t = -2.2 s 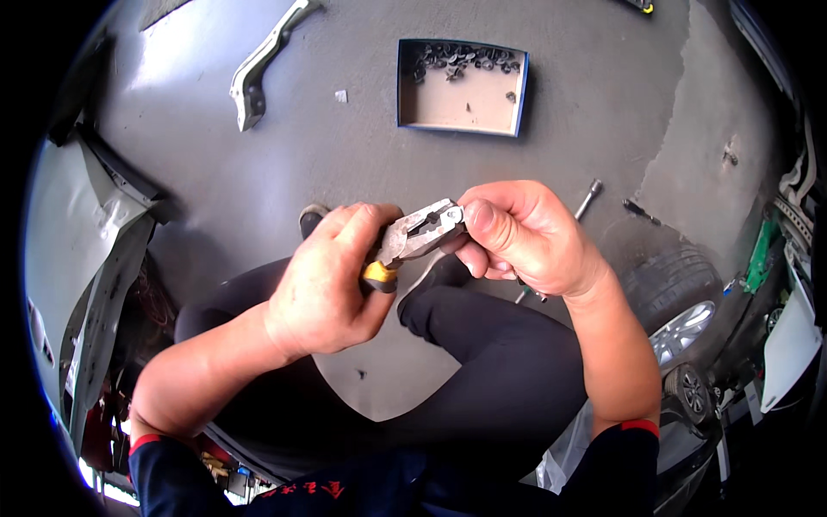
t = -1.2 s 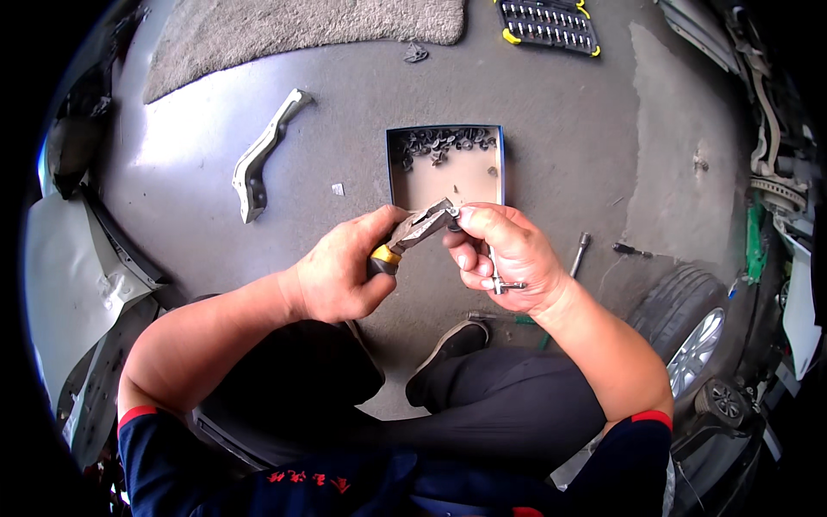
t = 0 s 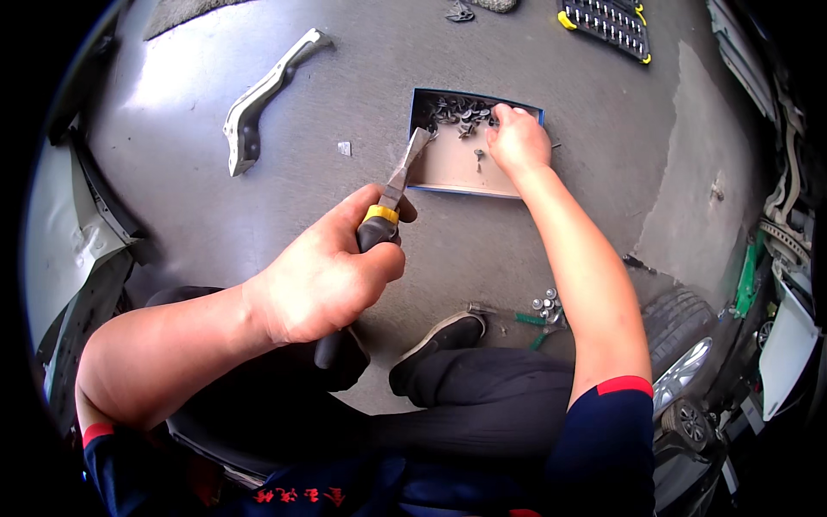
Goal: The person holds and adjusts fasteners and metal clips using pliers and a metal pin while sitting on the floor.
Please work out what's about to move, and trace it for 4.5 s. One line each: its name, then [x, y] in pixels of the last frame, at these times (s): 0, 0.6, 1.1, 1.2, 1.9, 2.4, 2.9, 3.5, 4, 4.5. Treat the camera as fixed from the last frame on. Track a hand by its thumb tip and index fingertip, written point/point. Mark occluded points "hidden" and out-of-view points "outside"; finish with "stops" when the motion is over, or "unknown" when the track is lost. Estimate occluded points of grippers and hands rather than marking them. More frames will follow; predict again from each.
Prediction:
pliers with yellow and black handles: [389, 200] [403, 165] [436, 232] [426, 230] [435, 252] [443, 249] [449, 252] [437, 263] [404, 185] [424, 228]
metal socket wrench with sliding bar: [553, 218] [573, 208] [633, 260] [631, 256] [633, 291] [630, 288] [590, 371] [583, 410] [555, 275] [610, 334]
small silver metal clip nut: [423, 133] [446, 88] [519, 153] [510, 151] [515, 173] [521, 177] [538, 209] [528, 253] [481, 83] [511, 133]
dark bolt with washer head: [494, 120] [524, 141] [560, 191] [551, 186] [567, 214] [574, 217] [590, 246] [582, 296] [507, 120] [538, 161]
left hand: [390, 268]/[407, 230] [405, 249]/[437, 199] [423, 329]/[489, 267] [416, 329]/[483, 267] [423, 335]/[488, 273] [421, 296]/[482, 227] [420, 290]/[473, 209] [394, 284]/[466, 214] [394, 274]/[446, 195] [393, 281]/[463, 210]
right hand: [489, 130]/[497, 122] [544, 143]/[521, 127] [586, 215]/[601, 170] [571, 217]/[594, 176] [567, 247]/[594, 218] [596, 237]/[580, 222] [620, 250]/[593, 255] [620, 251]/[583, 322] [645, 188]/[559, 176] [643, 256]/[605, 251]

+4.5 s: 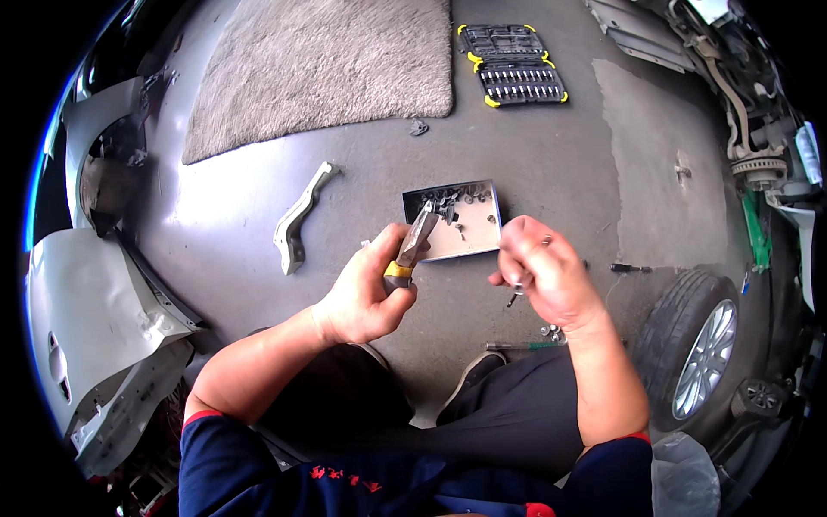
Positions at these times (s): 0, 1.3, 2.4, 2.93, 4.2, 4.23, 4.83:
metal socket wrench with sliding bar: [519, 284] [499, 257] [505, 262] [500, 272] [505, 241] [504, 240] [492, 257]
small silver metal clip nut: [430, 207] [437, 233] [444, 224] [444, 252] [438, 216] [437, 215] [445, 232]
dark bolt with washer head: [447, 215] [449, 238] [456, 231] [454, 257] [450, 224] [449, 224] [456, 240]
right hand: [510, 234]/[495, 242] [500, 230]/[470, 212] [486, 255]/[480, 219] [504, 248]/[472, 290] [477, 277]/[478, 212] [476, 275]/[478, 212] [493, 248]/[479, 260]

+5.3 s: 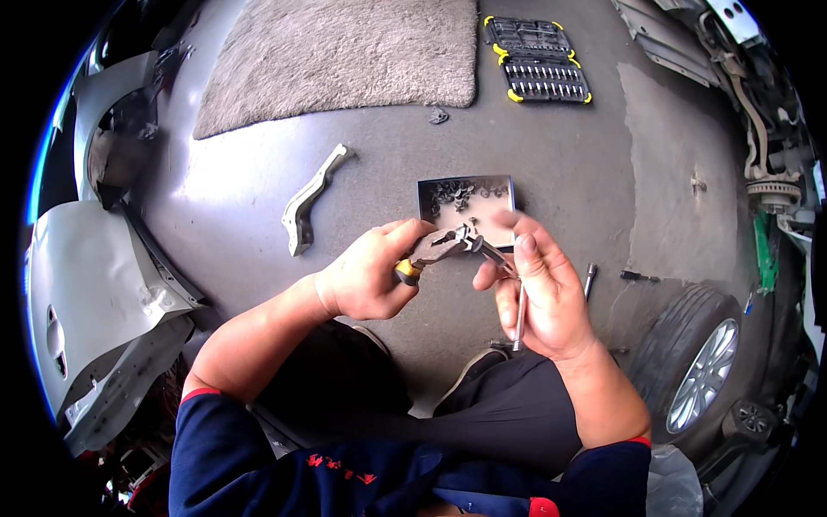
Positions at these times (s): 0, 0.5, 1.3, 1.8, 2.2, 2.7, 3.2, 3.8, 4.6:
pliers with yellow and black handles: [419, 258] [419, 261] [418, 299] [419, 263] [416, 264] [419, 261] [421, 270] [393, 333] [385, 388]
metal socket wrench with sliding bar: [519, 280] [521, 278] [514, 314] [514, 292] [511, 290] [499, 294] [496, 297] [498, 342] [498, 433]
small silver metal clip nut: [465, 234] [467, 235] [465, 322] [463, 234] [460, 228] [463, 221] [462, 224] [436, 275] [431, 331]
dark bolt with washer head: [477, 243] [478, 244] [476, 328] [472, 248] [471, 241] [473, 232] [471, 232] [443, 290] [439, 363]
left hand: [405, 280]/[436, 236] [401, 283]/[435, 242] [406, 295]/[440, 270] [410, 285]/[443, 253] [407, 288]/[437, 255] [407, 286]/[436, 257] [419, 315]/[441, 289] [386, 377]/[407, 337] [392, 420]/[416, 385]
right hand: [534, 233]/[498, 214] [484, 283]/[498, 260] [484, 303]/[523, 359] [475, 273]/[479, 256] [476, 267]/[484, 239] [479, 256]/[486, 227] [496, 253]/[486, 230] [450, 309]/[458, 309] [449, 400]/[461, 375]

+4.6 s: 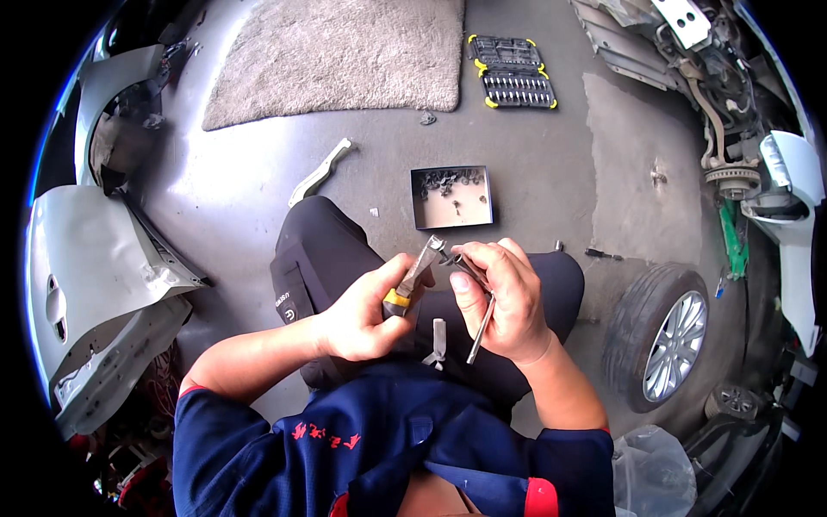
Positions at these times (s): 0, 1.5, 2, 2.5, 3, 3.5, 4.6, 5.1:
pliers with yellow and black handles: [403, 290] [407, 305] [401, 334] [397, 311] [400, 310] [394, 322] hidden [368, 246]
metal socket wrench with sliding bar: [490, 297] [476, 329] [479, 327] [476, 343] [467, 334] [477, 317] [573, 453] [523, 375]
small silver metal clip nut: [437, 243] [437, 261] [444, 340] [432, 274] [434, 266] [435, 311] hidden [377, 223]
dark bolt with washer head: [445, 256] [447, 274] [452, 350] [439, 286] [442, 280] [441, 322] hidden hidden
left hand: [408, 318]/[426, 285] [409, 336]/[429, 302] [399, 339]/[421, 313] [397, 334]/[420, 294] [400, 341]/[420, 304] [389, 336]/[411, 302] [393, 345]/[421, 309] [379, 314]/[396, 263]
right hand: [455, 275]/[462, 250] [445, 294]/[459, 288] [455, 327]/[479, 379] [443, 308]/[451, 309] [439, 294]/[456, 284] [454, 315]/[466, 365] [630, 463]/[525, 515] [561, 359]/[478, 357]

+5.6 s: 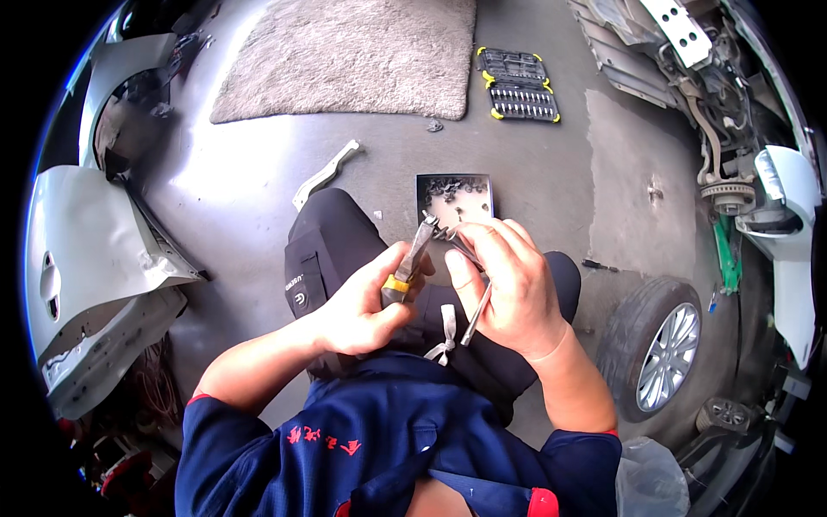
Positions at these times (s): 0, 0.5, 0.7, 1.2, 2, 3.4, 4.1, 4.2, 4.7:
pliers with yellow and black handles: [403, 273] [406, 285] [401, 303] [398, 308] [403, 321] [398, 330] stops
metal socket wrench with sliding bar: [488, 284] [474, 281] [492, 281] [476, 325] [467, 325] [443, 355] [460, 345] [456, 345] [466, 327]
small silver metal clip nut: [430, 221] [435, 236] [443, 294] [425, 270] [427, 281] [423, 297] stops
dark bolt with washer head: [441, 231] [444, 245] [440, 256] [431, 279] [434, 288] [430, 302] [425, 309] [425, 306] [428, 302]
left hand: [405, 311]/[429, 271] [405, 311]/[423, 269] [399, 321]/[422, 278] [400, 336]/[421, 303] [405, 343]/[414, 314] [396, 351]/[413, 321] [393, 355]/[409, 329] stops
right hand: [455, 255]/[461, 234] [449, 258]/[452, 256] [458, 281]/[463, 335] [438, 296]/[445, 299] [433, 298]/[447, 299] [433, 310]/[448, 313] [430, 322]/[439, 330] [428, 323]/[441, 325] [429, 311]/[437, 292]

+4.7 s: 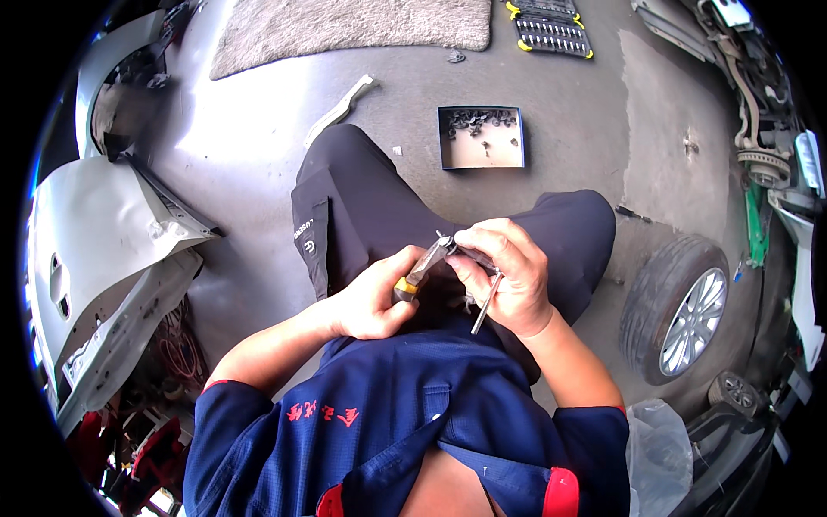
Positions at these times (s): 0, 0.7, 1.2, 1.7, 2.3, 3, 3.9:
metal socket wrench with sliding bar: [496, 278] [493, 292] [493, 291] [496, 280] [482, 281] [480, 288] [486, 287]
left hand: [414, 304]/[429, 273] [408, 303]/[434, 248] [410, 305]/[437, 258] [413, 299]/[431, 269] [414, 300]/[427, 273] [408, 301]/[425, 272] [410, 307]/[426, 281]
right hand: [453, 257]/[463, 236] [457, 257]/[464, 240] [460, 257]/[466, 241] [468, 257]/[481, 237] [451, 255]/[466, 245] [449, 268]/[451, 256] [471, 253]/[460, 286]

